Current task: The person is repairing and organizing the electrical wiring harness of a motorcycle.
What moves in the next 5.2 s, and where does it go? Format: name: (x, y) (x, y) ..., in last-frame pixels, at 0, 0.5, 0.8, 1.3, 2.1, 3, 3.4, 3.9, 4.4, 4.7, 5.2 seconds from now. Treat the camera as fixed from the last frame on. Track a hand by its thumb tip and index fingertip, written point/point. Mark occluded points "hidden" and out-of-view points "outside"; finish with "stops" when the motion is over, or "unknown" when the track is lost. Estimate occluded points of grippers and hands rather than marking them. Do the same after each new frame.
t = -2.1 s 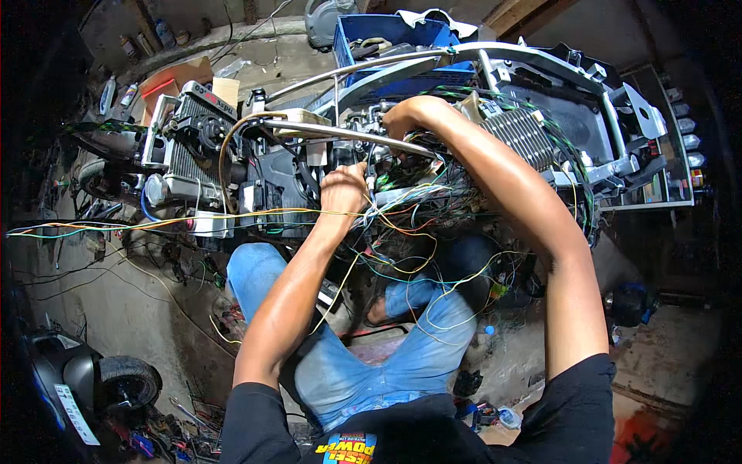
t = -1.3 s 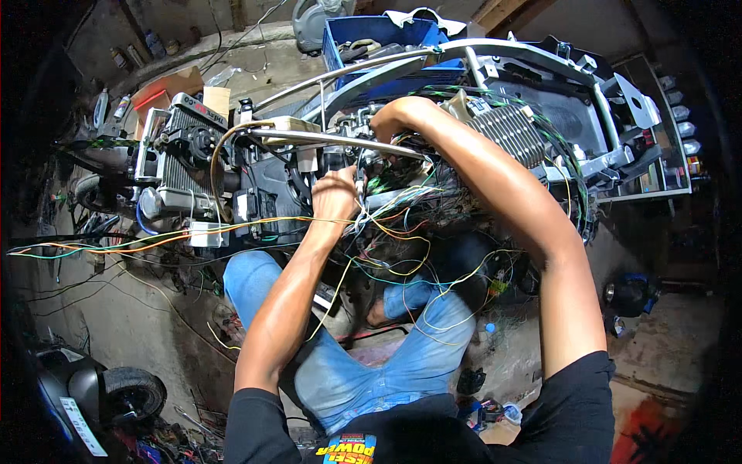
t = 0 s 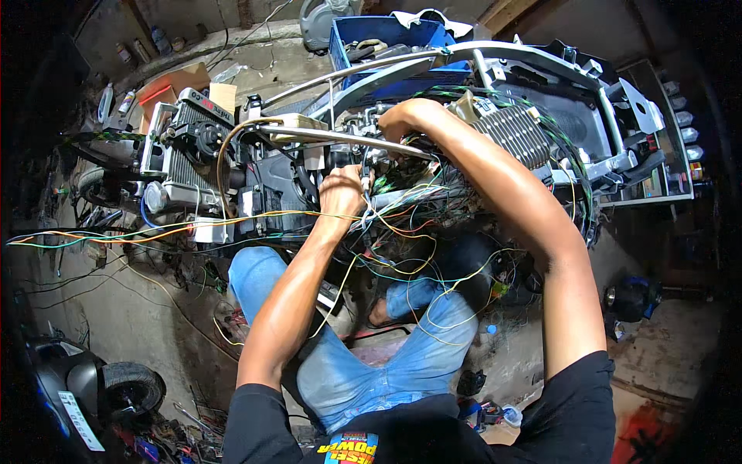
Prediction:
multicolored wire bundle: (386, 202) (387, 199) (390, 199) (390, 198) (392, 196) (391, 196) (389, 197) (399, 199) (401, 196) (404, 197) (405, 204)
right hand: (398, 157)/(400, 142) (391, 149)/(391, 138) (395, 147)/(395, 139) (382, 138)/(383, 132) (384, 144)/(385, 138) (387, 158)/(394, 145) (391, 161)/(397, 148) (385, 162)/(391, 152) stops

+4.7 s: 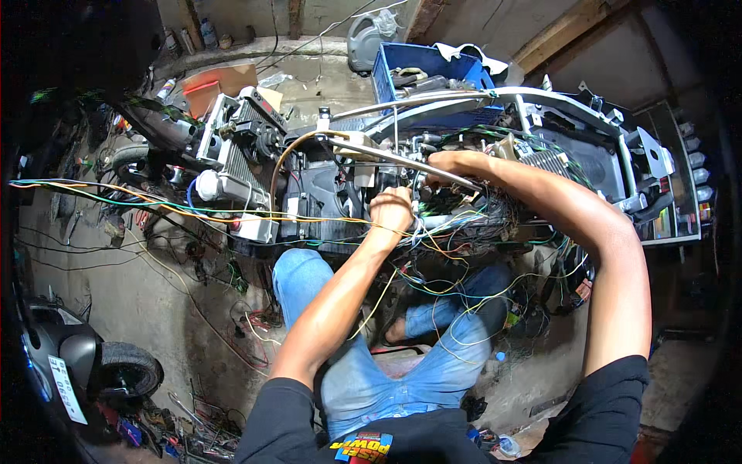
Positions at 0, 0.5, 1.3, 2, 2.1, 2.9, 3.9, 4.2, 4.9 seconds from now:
long yellow wire: (466, 311) (466, 311) (466, 311) (466, 311) (466, 311) (438, 309) (399, 293) (415, 299) (406, 346)
thin orange wire: hidden hidden (510, 324) (510, 324) (510, 324) (502, 338) (505, 330) (521, 320) (524, 309)
multicolored wire bundle: (434, 223) (434, 228) (402, 214) (417, 221) stops
left hand: (413, 198)/(399, 196) (408, 203)/(401, 198) (378, 209)/(373, 207) (362, 273)/(362, 255) (361, 282)/(362, 264) (247, 335)/(249, 357) (214, 306)/(223, 322) (247, 321)/(243, 335) (455, 443)/(433, 438)
right hand: (424, 185)/(429, 181) (425, 185)/(429, 180) (447, 136)/(451, 129) (470, 396)/(464, 399) (464, 398)/(459, 401) (488, 341)/(484, 336) (493, 327)/(496, 322) (516, 324)/(530, 315) (403, 378)/(388, 375)

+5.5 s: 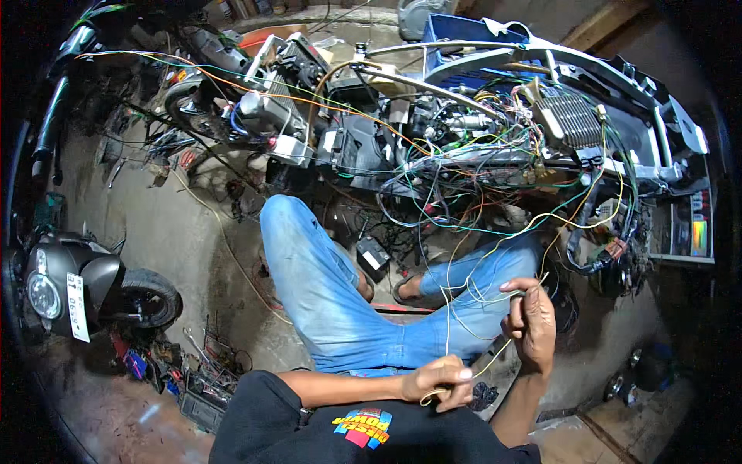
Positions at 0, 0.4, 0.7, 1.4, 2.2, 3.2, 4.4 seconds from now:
long yellow wire: (448, 311) (452, 309) (460, 302) (496, 276) stops
harness cable with red terminal cap: hidden hidden hidden (408, 241) (414, 295) (406, 385) (432, 301)
left hand: (469, 374)/(438, 406) (467, 332)/(444, 366) (449, 296)/(451, 295) (420, 246)/(405, 237) (401, 300)/(396, 312) (395, 385)/(387, 379) (434, 260)/(433, 255)
right hand: (538, 285)/(510, 296) (606, 291)/(583, 294) (594, 300)/(578, 308) (587, 329)/(585, 324) (404, 344)/(397, 332) (449, 375)/(464, 378) (453, 360)/(454, 347)

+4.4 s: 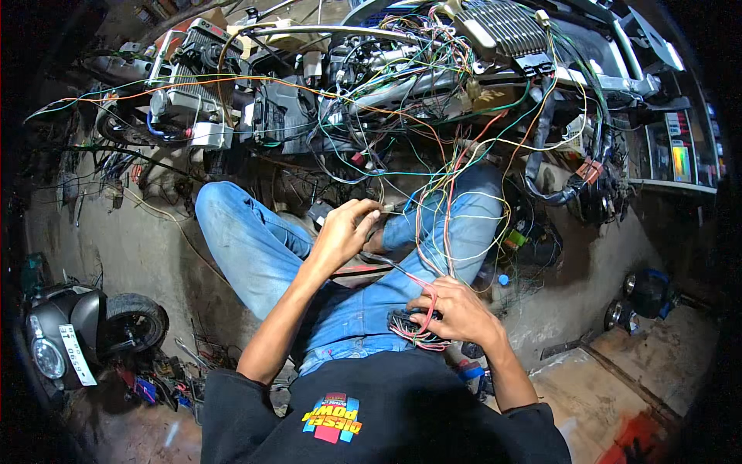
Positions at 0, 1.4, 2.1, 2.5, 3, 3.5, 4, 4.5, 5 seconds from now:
harness cable with red terminal cap: (383, 260) (304, 266) (298, 237) (299, 235) (292, 227) (282, 201) (270, 210) (270, 131) (283, 105)
left hand: (377, 215)/(377, 209) (260, 211)/(282, 189) (272, 238)/(316, 230) (280, 223)/(321, 222) (287, 225)/(312, 212) (285, 205)/(294, 199) (283, 219)/(279, 212) (247, 132)/(248, 134) (252, 113)/(249, 98)
right hand: (419, 321)/(419, 307) (365, 297)/(359, 276) (297, 235)/(299, 201) (305, 234)/(295, 219) (297, 237)/(293, 216) (291, 192)/(281, 197) (268, 205)/(265, 206) (277, 122)/(276, 131) (289, 98)/(288, 104)

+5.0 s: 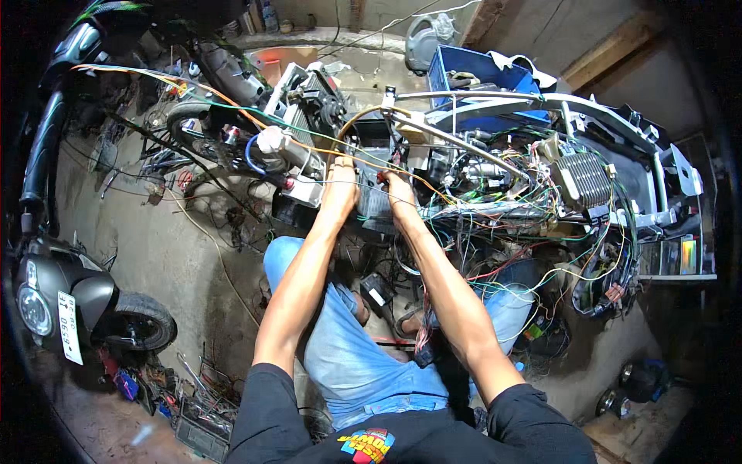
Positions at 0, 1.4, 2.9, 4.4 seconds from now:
harness cable with red terminal cap: (380, 179) (355, 157) (352, 211) (329, 191)
left hand: (351, 177)/(351, 161) (352, 162)/(355, 155) (353, 207)/(361, 210) (318, 188)/(332, 189)
right hand: (387, 174)/(382, 178) (371, 157)/(368, 161) (448, 370)/(444, 358) (428, 432)/(431, 426)

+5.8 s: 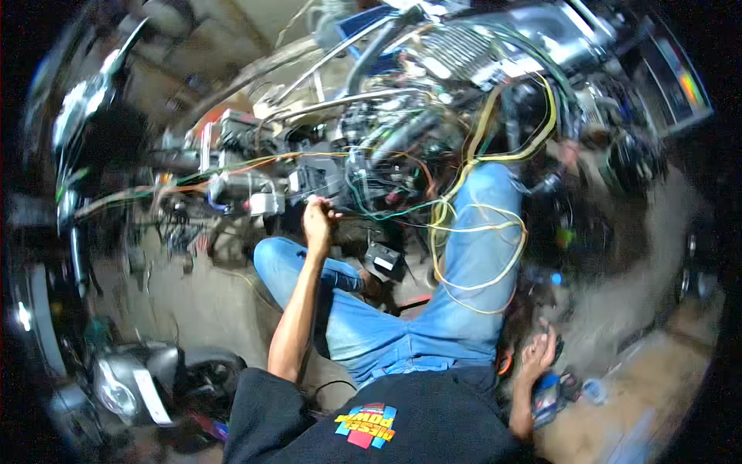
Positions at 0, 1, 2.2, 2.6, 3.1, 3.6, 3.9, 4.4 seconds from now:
harness cable with red terminal cap: (321, 204) (305, 171) (314, 165) (314, 163) (324, 159) (318, 171) (320, 163) (311, 165)
left hand: (310, 199)/(321, 200) (304, 168)/(308, 165) (310, 161)/(318, 161) (306, 162)/(318, 163) (310, 167)/(317, 165) (321, 163)/(326, 164) (316, 164)/(324, 163) (307, 163)/(316, 162)
right hand: (541, 334)/(542, 321) (278, 158)/(281, 155) (279, 162)/(281, 160) (279, 160)/(284, 156) (273, 166)/(276, 162) (274, 165)/(279, 162) (272, 170)/(278, 164) (282, 161)/(284, 158)

